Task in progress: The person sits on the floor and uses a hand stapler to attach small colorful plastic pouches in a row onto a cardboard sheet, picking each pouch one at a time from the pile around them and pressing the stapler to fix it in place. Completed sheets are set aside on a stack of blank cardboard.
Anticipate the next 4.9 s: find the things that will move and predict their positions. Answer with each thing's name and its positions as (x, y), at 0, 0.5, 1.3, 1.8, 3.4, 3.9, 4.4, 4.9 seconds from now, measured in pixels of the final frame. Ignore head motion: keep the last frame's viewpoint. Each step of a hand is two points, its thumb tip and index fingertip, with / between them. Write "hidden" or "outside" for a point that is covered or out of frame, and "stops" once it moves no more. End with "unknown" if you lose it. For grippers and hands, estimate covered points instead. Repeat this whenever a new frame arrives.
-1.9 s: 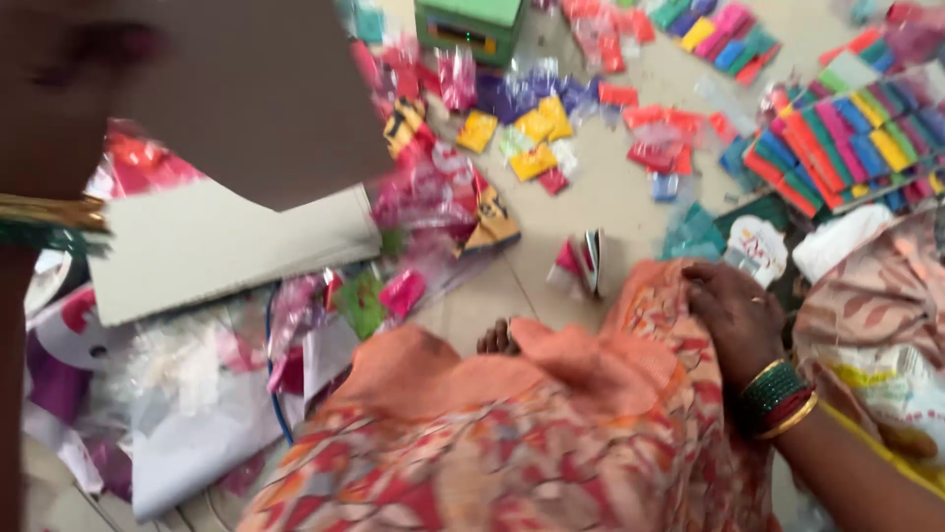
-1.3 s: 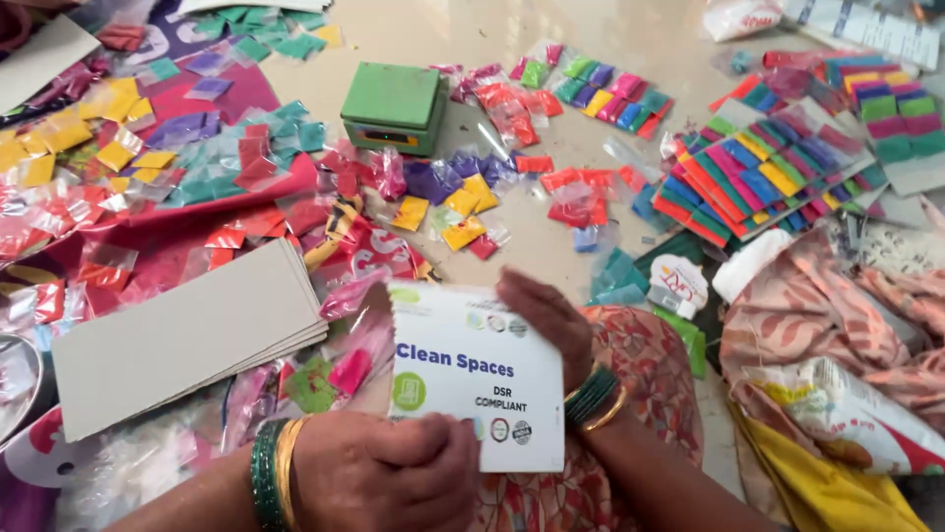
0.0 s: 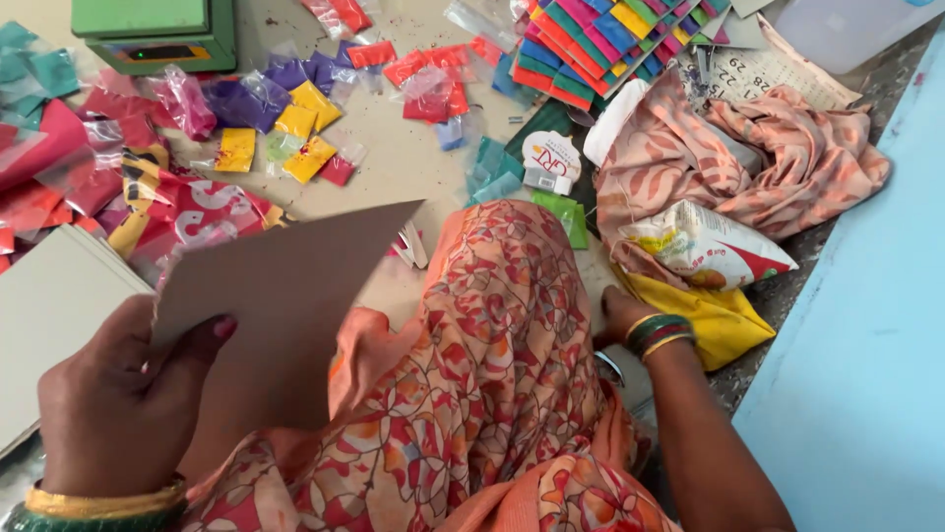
grey cardboard sheet with printed back: (273, 325) (253, 342) (271, 416) (269, 411) (260, 428) outside outside outside
metal hole punch: (607, 365) (635, 286) (459, 257) (448, 262) (476, 223) hidden hidden hidden
left hand: (220, 329)/(196, 314) (152, 342)/(116, 292) (259, 392)/(233, 322) (255, 391)/(229, 325) (251, 395)/(248, 357) outside unknown
right hand: (595, 337)/(609, 312) (653, 258)/(649, 248) (496, 247)/(468, 225) (496, 246)/(466, 228) (507, 218)/(507, 184) (629, 301)/(631, 286) (555, 241)/(560, 210) (512, 270)/(528, 209)

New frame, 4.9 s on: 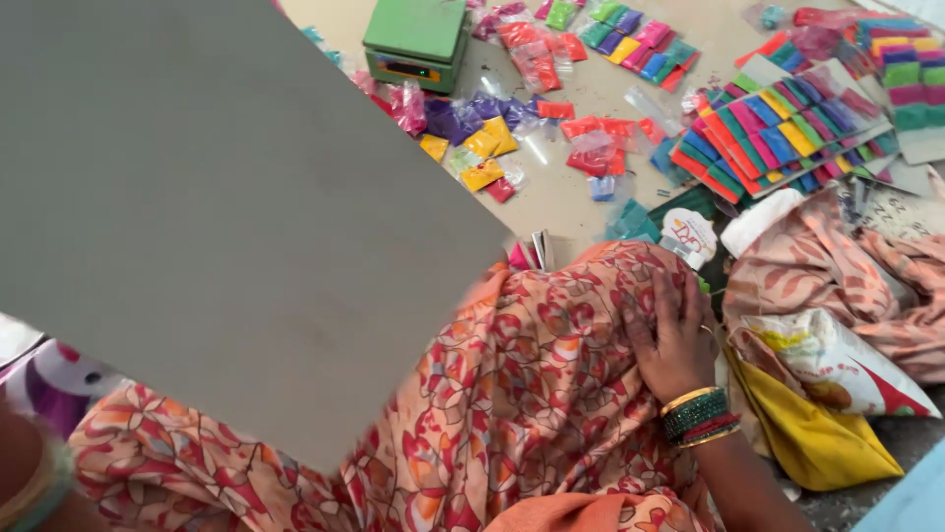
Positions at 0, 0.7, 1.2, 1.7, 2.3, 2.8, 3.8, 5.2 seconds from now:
grey cardboard sheet with printed back: (236, 222) (411, 192) (402, 191) (421, 209) (406, 189) (389, 192) (421, 202) (373, 262)
orange powder pouch: (594, 154) (594, 154) (594, 154) (607, 150) (432, 208) (450, 228) (443, 230) (460, 229)
left hand: (26, 215)/(14, 213) (352, 236)/(361, 233) (404, 240)/(401, 230) (414, 247)/(412, 237) (417, 229)/(411, 219) (425, 227)/(411, 220) (433, 243)/(431, 239) (442, 254)/(460, 268)
right hand: (629, 319)/(661, 274) (508, 249)/(506, 221) (620, 206)/(633, 194) (644, 168)/(648, 161) (476, 231)/(472, 217) (481, 234)/(473, 230) (483, 227)/(480, 235) (488, 257)/(485, 235)

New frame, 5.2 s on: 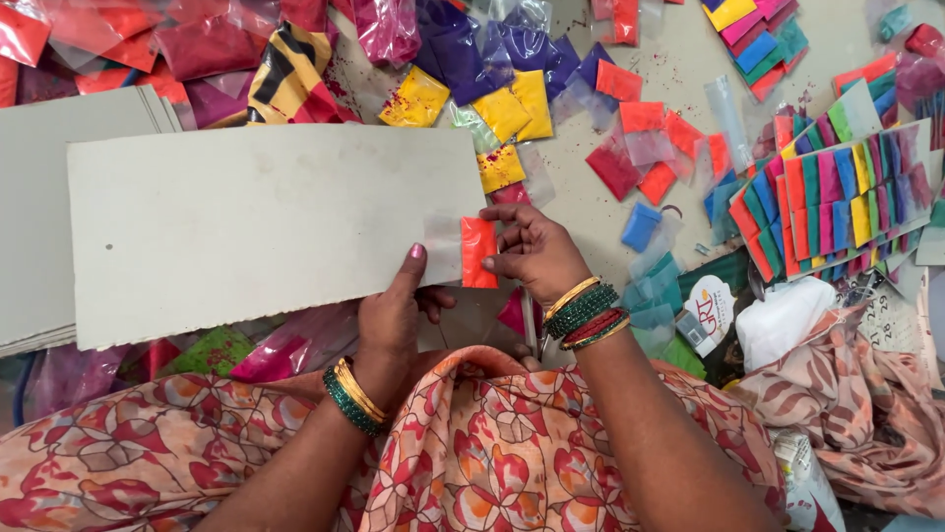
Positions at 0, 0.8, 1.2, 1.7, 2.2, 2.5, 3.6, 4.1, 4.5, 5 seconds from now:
grey cardboard sheet with printed back: (281, 229) (298, 149) (302, 145) (305, 140) (304, 141) (295, 148) (293, 161) (292, 159) (278, 164) (255, 158)
small metal hand stapler: (532, 318) (532, 318) (532, 318) (532, 318) (532, 318) (532, 318) (532, 318) (532, 318) (532, 318) (537, 290)
orange powder pouch: (477, 253) (492, 260) (482, 258) (472, 257) (468, 253) (474, 240) (481, 224) (479, 224) (471, 218) (469, 195)
left hand: (418, 249)/(435, 265) (416, 230)/(418, 240) (423, 240)/(422, 244) (428, 246)/(422, 239) (425, 243)/(421, 231) (424, 237)/(423, 227) (424, 235)/(438, 256) (421, 233)/(439, 258) (417, 232)/(431, 252) (414, 215)/(435, 249)
right hand: (486, 265)/(483, 216) (499, 231)/(504, 220) (500, 227)/(502, 219) (494, 229)/(497, 221) (492, 232)/(500, 218) (491, 231)/(484, 224) (484, 262)/(485, 208) (488, 257)/(487, 211) (538, 266)/(571, 248) (525, 271)/(560, 236)

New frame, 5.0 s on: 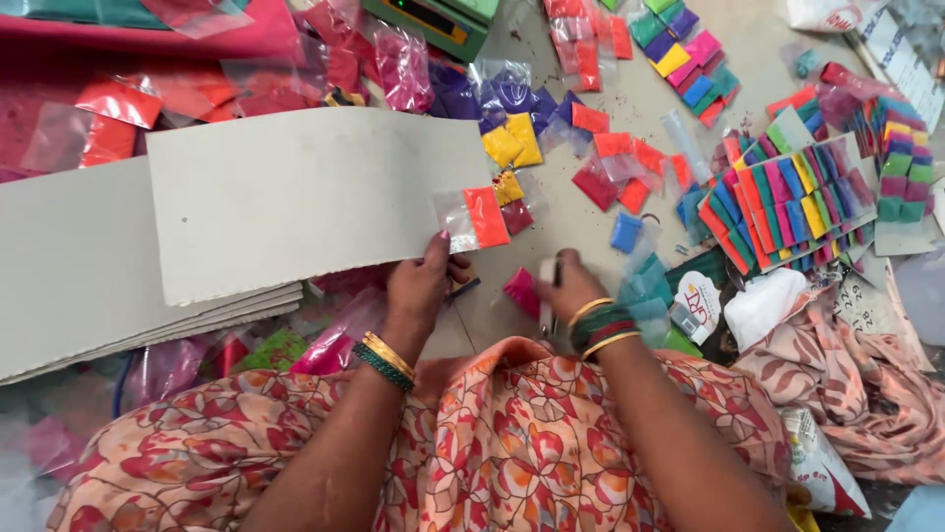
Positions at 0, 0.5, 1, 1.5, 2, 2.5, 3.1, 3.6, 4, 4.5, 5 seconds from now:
grey cardboard sheet with printed back: (325, 199) (284, 208) (334, 200) (372, 209) (378, 206) (316, 167) (212, 250) (210, 367) (265, 299) (255, 287) (281, 289)
small metal hand stapler: (549, 293) (507, 249) (550, 228) (527, 249) (518, 264) (540, 258) (546, 271) (551, 281) (554, 288) (585, 291) (615, 305)
orange powder pouch: (486, 216) (490, 192) (527, 211) (523, 230) (513, 246) (464, 201) (433, 244) (430, 342) (439, 309) (440, 311) (454, 305)
pink powder pouch: (521, 291) (521, 291) (521, 291) (521, 291) (521, 291) (521, 291) (521, 291) (521, 291) (538, 300) (555, 309) (560, 316)
left hand: (444, 234)/(462, 261) (448, 225)/(467, 252) (483, 238)/(493, 268) (494, 245)/(485, 232) (482, 249)/(472, 239) (425, 205)/(436, 216) (377, 281)/(391, 280) (378, 371)/(390, 365) (388, 319)/(400, 327) (404, 310)/(413, 311) (397, 312)/(402, 311)
right hand: (537, 282)/(563, 252) (517, 249)/(486, 254) (522, 235)/(497, 246) (503, 253)/(493, 244) (489, 267)/(484, 257) (488, 256)/(493, 250) (464, 328)/(464, 307) (436, 390)/(442, 371) (522, 260)/(540, 250) (544, 264)/(564, 257) (555, 265)/(564, 260)

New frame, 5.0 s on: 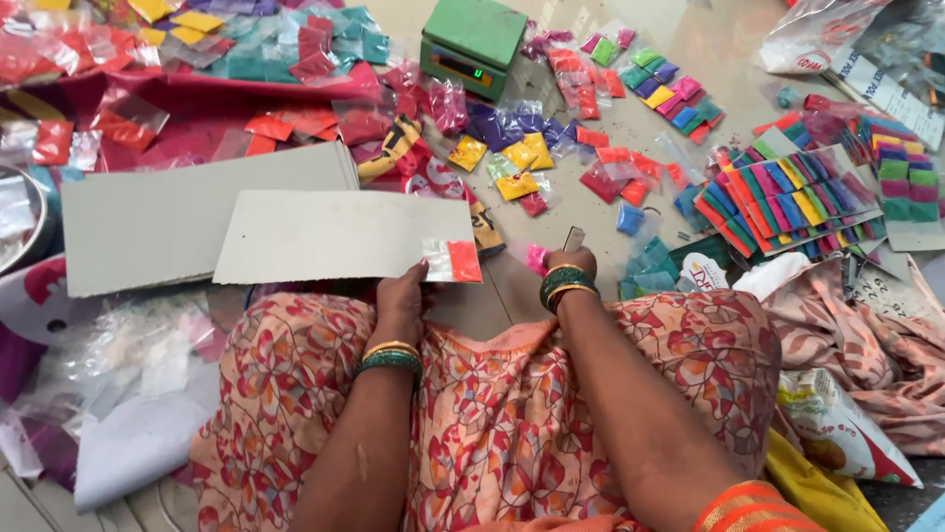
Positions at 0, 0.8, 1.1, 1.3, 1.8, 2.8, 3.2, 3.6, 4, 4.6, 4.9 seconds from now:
grey cardboard sheet with printed back: (351, 236) (362, 222) (372, 215) (369, 217) (356, 221) (361, 216) (372, 218) (379, 197) (371, 205) (351, 227) (362, 221)
small metal hand stapler: (571, 242) (489, 235) (484, 235) (494, 238) (496, 304) (448, 271) (447, 259) (445, 273) (443, 290) (577, 223) (654, 224)
orange powder pouch: (464, 262) (471, 261) (474, 260) (476, 260) (475, 247) (475, 242) (482, 243) (482, 239) (483, 250) (469, 253) (475, 253)
pink powder pouch: (536, 259) (459, 251) (459, 250) (460, 252) (455, 241) (460, 233) (469, 232) (468, 229) (466, 241) stops
left hand: (423, 261)/(428, 266) (426, 248)/(438, 260) (432, 244)/(440, 258) (431, 252)/(438, 264) (427, 243)/(432, 249) (430, 245)/(435, 256) (435, 249)/(436, 251) (438, 235)/(425, 225) (439, 244)/(424, 232) (423, 250)/(422, 261) (419, 241)/(423, 252)
right hand: (550, 255)/(559, 255) (467, 253)/(477, 244) (464, 255)/(475, 241) (475, 251)/(485, 243) (493, 271)/(488, 282) (443, 250)/(439, 256) (446, 244)/(444, 249) (445, 249)/(442, 245) (443, 256)/(435, 259) (581, 257)/(579, 235) (652, 242)/(662, 234)

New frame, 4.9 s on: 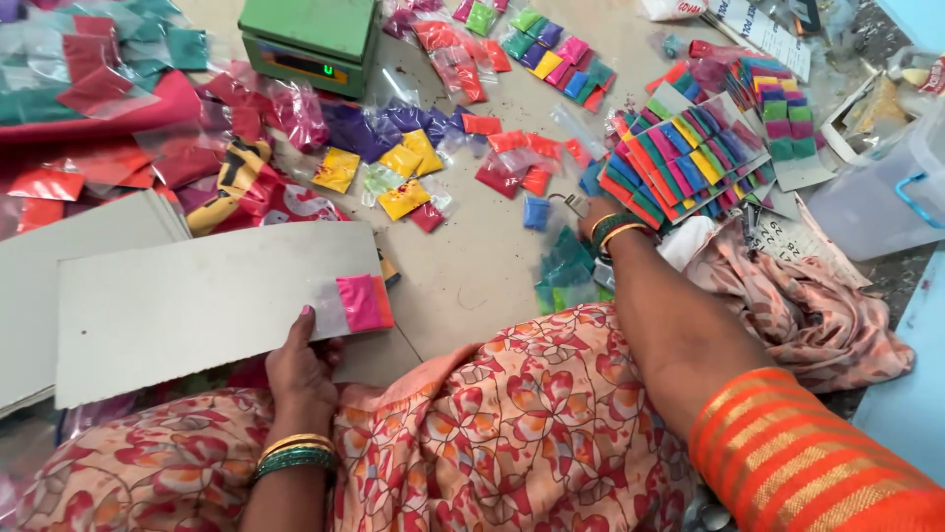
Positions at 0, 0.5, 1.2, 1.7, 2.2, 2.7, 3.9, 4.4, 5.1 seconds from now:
grey cardboard sheet with printed back: (222, 303) (232, 280) (223, 272) (227, 262) (223, 260) (218, 293) (263, 285) (265, 280) (274, 293)
small metal hand stapler: (574, 204) (546, 181) (342, 256) (335, 255) (336, 245) (413, 377) (372, 327) (374, 351) (383, 353)
orange powder pouch: (382, 301) (394, 294) (396, 309) (396, 312) (399, 307) (389, 289) (411, 282) (416, 289) (428, 298)
pink powder pouch: (359, 303) (373, 295) (388, 309) (385, 310) (386, 306) (378, 288) (402, 282) (406, 292) (414, 296)
teal powder pouch: (567, 257) (567, 257) (360, 311) (353, 305) (354, 299) (343, 294) (375, 284) (380, 299) (390, 299)
left hand: (308, 308)/(316, 316) (327, 305)/(331, 312) (308, 288)/(338, 317) (329, 298)/(334, 305) (331, 298)/(340, 313) (322, 293)/(340, 304) (344, 301)/(358, 314) (354, 310)/(338, 296) (331, 301)/(336, 302)
right hand: (576, 225)/(584, 213) (552, 208)/(554, 193) (356, 287)/(346, 258) (348, 281)/(340, 249) (341, 270)/(333, 241) (405, 354)/(395, 370) (365, 308)/(362, 310) (370, 316)/(361, 320) (378, 340)/(380, 344)

